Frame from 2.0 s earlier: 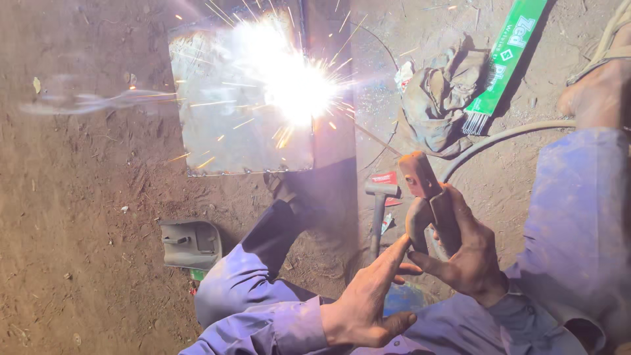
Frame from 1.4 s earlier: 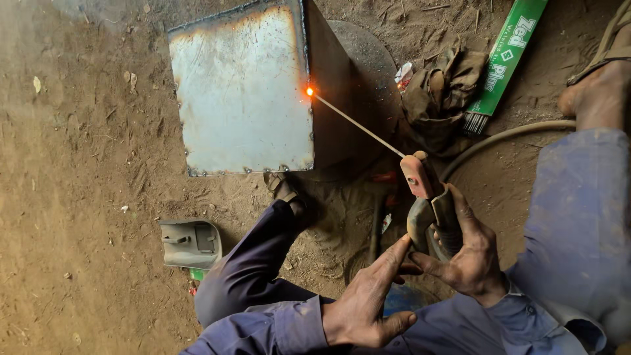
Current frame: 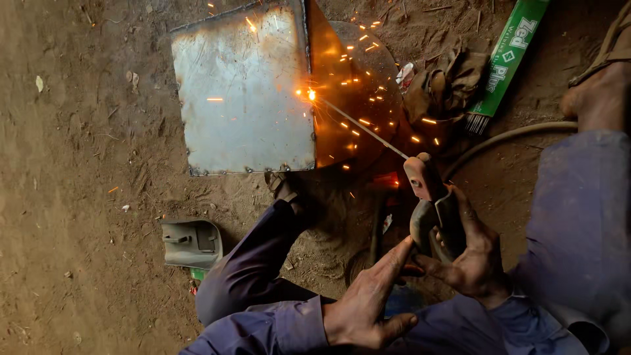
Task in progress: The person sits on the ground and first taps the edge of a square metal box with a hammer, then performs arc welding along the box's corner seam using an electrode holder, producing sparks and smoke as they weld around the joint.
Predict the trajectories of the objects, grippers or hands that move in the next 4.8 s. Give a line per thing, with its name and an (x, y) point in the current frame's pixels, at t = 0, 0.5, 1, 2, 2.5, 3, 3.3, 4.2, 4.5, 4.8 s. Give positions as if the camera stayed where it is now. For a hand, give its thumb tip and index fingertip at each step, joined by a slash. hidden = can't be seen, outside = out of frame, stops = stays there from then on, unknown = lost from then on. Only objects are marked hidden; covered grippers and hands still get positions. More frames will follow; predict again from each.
red electrode holder with welding rod: (431, 199) (429, 199) (428, 199) (431, 200) (429, 200) (429, 200) (428, 200) (437, 174) (470, 146) (526, 124)
left hand: (411, 318)/(403, 234) (407, 321)/(406, 232) (407, 323)/(406, 232) (412, 319)/(403, 236) (407, 322)/(406, 233) (407, 323)/(406, 234) (407, 323)/(407, 237) (412, 287)/(410, 209) (441, 251)/(439, 178) (477, 212)/(483, 156)
right hand: (415, 254)/(453, 184) (415, 259)/(449, 185) (415, 258)/(449, 186) (417, 257)/(453, 185) (416, 260)/(451, 186) (416, 260)/(450, 187) (414, 257)/(447, 186) (419, 235)/(454, 160) (436, 205)/(490, 135) (480, 180)/(549, 116)

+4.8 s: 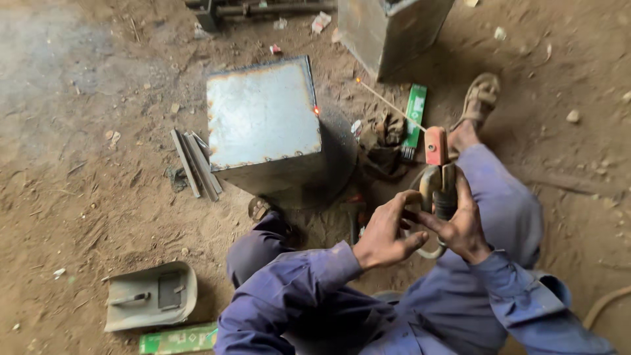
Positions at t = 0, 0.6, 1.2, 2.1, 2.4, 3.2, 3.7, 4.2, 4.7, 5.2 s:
red electrode holder with welding rod: (437, 170) (419, 166) (389, 220) (380, 240) stops
left hand: (425, 239)/(416, 195) (429, 227)/(415, 183) (401, 287)/(383, 236) (399, 309)/(376, 257) (399, 309)/(376, 258) (400, 310)/(378, 260) (403, 309)/(376, 254) (401, 310)/(379, 258) (402, 310)/(378, 261) (401, 315)/(376, 266)
right hand: (419, 216)/(448, 166) (411, 214)/(429, 157) (378, 265)/(398, 201) (369, 292)/(391, 223) (371, 292)/(393, 222) (372, 291)/(394, 222) (376, 292)/(396, 222) (373, 292)/(395, 222) stops

